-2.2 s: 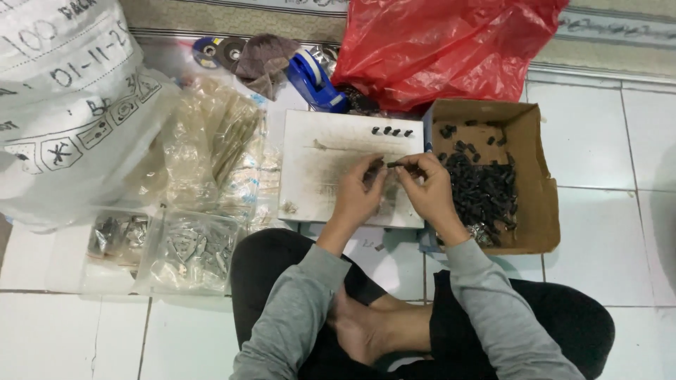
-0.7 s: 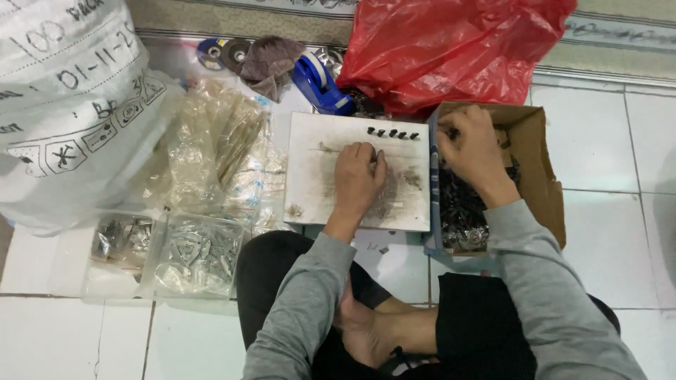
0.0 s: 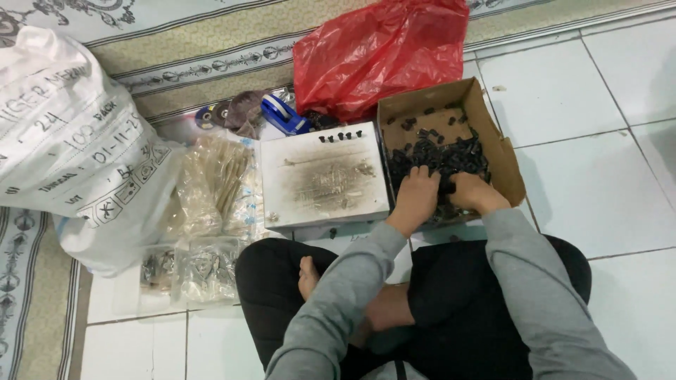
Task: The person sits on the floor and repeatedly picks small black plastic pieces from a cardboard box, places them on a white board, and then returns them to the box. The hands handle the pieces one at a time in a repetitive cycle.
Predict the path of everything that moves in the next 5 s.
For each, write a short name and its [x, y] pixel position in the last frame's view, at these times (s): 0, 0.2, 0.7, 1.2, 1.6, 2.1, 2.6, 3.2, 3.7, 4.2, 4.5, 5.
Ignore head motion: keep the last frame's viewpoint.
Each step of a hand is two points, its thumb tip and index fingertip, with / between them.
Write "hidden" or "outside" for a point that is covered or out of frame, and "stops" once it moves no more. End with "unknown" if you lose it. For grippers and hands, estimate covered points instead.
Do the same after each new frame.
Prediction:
small black plastic piece: hidden hidden hidden hidden hidden [440, 179] [365, 183] [348, 181] [348, 183] [338, 172] [314, 142] [315, 142]
left hand: [432, 189]/[434, 178] [433, 182]/[432, 180] [438, 179]/[439, 174] [446, 174]/[445, 172] [446, 176]/[448, 171] [443, 180]/[445, 179] [368, 186]/[367, 178] [344, 182]/[344, 177] [346, 187]/[347, 180] [336, 174]/[336, 167] [310, 167]/[295, 150] [318, 167]/[299, 147]
right hand: [446, 196]/[450, 187] [447, 190]/[454, 182] [452, 181]/[455, 174] [452, 168]/[453, 166] [452, 172]/[452, 173] [455, 171]/[452, 169] [399, 178]/[397, 169] [353, 182]/[352, 176] [351, 184]/[349, 181] [339, 176]/[341, 170] [315, 143]/[313, 140] [314, 146]/[313, 142]

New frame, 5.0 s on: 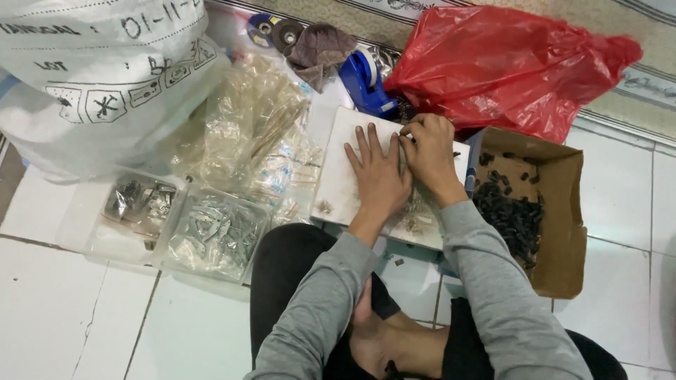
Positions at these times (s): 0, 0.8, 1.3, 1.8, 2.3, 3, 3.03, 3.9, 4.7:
small black plastic piece: hidden hidden hidden hidden hidden [458, 217] [448, 211] [430, 204] [427, 209]
left hand: [407, 169]/[396, 135] [451, 189]/[456, 169] [502, 254]/[503, 245] [510, 241]/[509, 239] [495, 241]/[494, 239] [476, 226]/[473, 218] [466, 221]/[462, 213] [433, 210]/[434, 205] [434, 215]/[437, 207]
right hand: [402, 138]/[404, 133] [515, 202]/[520, 206] [510, 253]/[503, 244] [516, 245]/[511, 239] [515, 245]/[507, 250] [532, 232]/[527, 224] [523, 230]/[520, 221] [442, 210]/[443, 204] [439, 217]/[437, 209]

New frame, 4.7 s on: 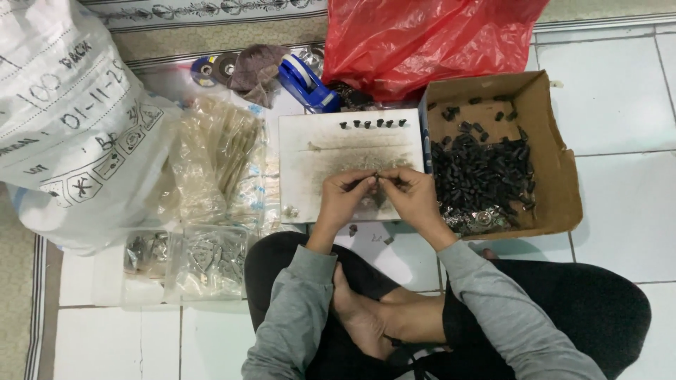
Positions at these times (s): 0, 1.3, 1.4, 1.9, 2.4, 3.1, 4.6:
small black plastic piece: [376, 175] [334, 122] [334, 122] [333, 121] [338, 130] stops
left hand: [377, 179]/[377, 171] [336, 157]/[316, 132] [338, 156]/[317, 131] [340, 155]/[320, 130] [361, 160]/[358, 175] [483, 225]/[486, 207] [497, 200]/[493, 191]
right hand: [383, 179]/[379, 173] [336, 124]/[334, 120] [336, 126]/[334, 122] [335, 126]/[329, 119] [431, 132]/[429, 122] [502, 213]/[499, 201] [494, 196]/[491, 201]

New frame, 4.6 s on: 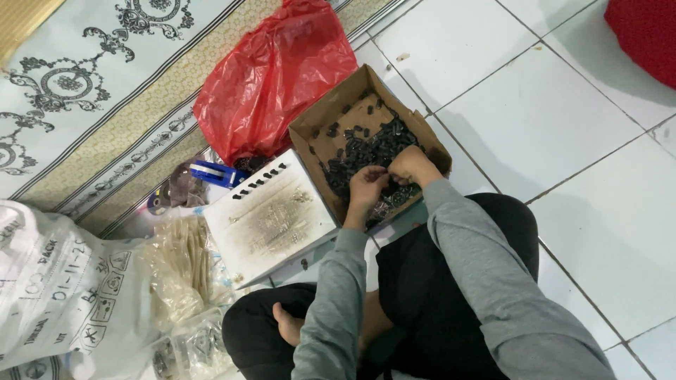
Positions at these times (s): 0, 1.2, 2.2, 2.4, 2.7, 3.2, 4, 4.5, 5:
small black plastic piece: [384, 173] [311, 201] [286, 221] [289, 222] [292, 222] [289, 220] [230, 200] [241, 198] [238, 200]
left hand: [388, 175]/[384, 169] [305, 212]/[304, 200] [272, 231]/[272, 224] [273, 230]/[272, 224] [277, 230]/[276, 223] [270, 229]/[269, 223] [234, 225]/[211, 221] [238, 225]/[215, 218] [240, 224]/[216, 217]
right hand: [389, 172]/[394, 176] [334, 191]/[331, 182] [278, 225]/[274, 218] [281, 228]/[276, 222] [284, 227]/[279, 222] [280, 227]/[280, 220] [218, 207]/[215, 205] [229, 204]/[227, 202] [227, 207]/[222, 200]

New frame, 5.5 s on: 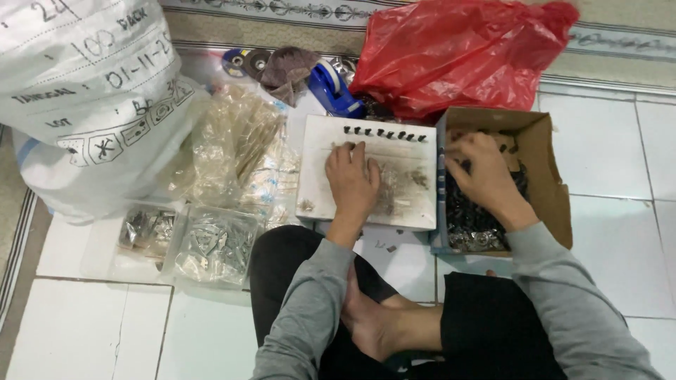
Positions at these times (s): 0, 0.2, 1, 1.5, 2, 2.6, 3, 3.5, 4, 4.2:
small black plastic piece: hidden hidden hidden hidden hidden hidden hidden hidden [455, 207] [421, 202]
left hand: [370, 161]/[364, 144] [408, 201]/[409, 189] [487, 209]/[484, 213] [494, 212]/[492, 205] [498, 212]/[496, 205] [489, 206]/[491, 202] [488, 211]/[488, 207] [491, 219]/[489, 221] [456, 209]/[456, 201] [421, 204]/[420, 196]
right hand: [447, 160]/[445, 154] [498, 227]/[496, 216] [502, 227]/[499, 216] [516, 218]/[508, 211] [514, 214]/[508, 215] [497, 202]/[494, 209] [497, 211]/[491, 221] [515, 213]/[513, 219] [513, 206]/[509, 196] [452, 206]/[450, 196]

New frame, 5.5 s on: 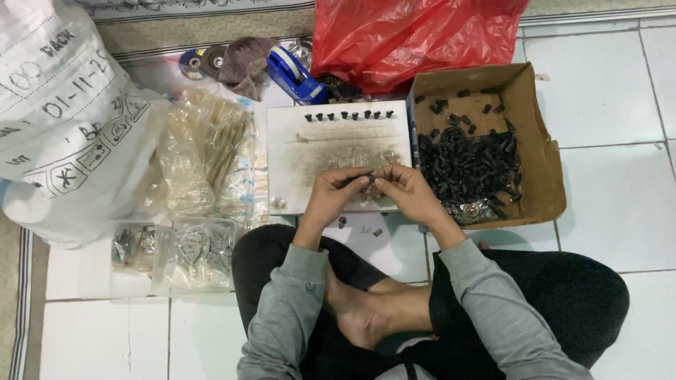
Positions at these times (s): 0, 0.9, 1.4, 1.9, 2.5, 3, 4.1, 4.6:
small black plastic piece: [372, 176] [375, 169] [309, 120] [292, 115] stops
left hand: [370, 178]/[371, 166] [370, 170]/[371, 161] [296, 149]/[287, 128] [297, 146]/[279, 127] [302, 148]/[282, 125] [303, 158]/[285, 137] [349, 222]/[349, 215] [352, 238]/[355, 227]
right hand: [374, 181]/[370, 180] [380, 170]/[378, 172] [306, 127]/[307, 114] [295, 120]/[280, 101] [303, 125]/[294, 103] [373, 160]/[379, 143] [367, 190]/[355, 172] [358, 229]/[344, 206]

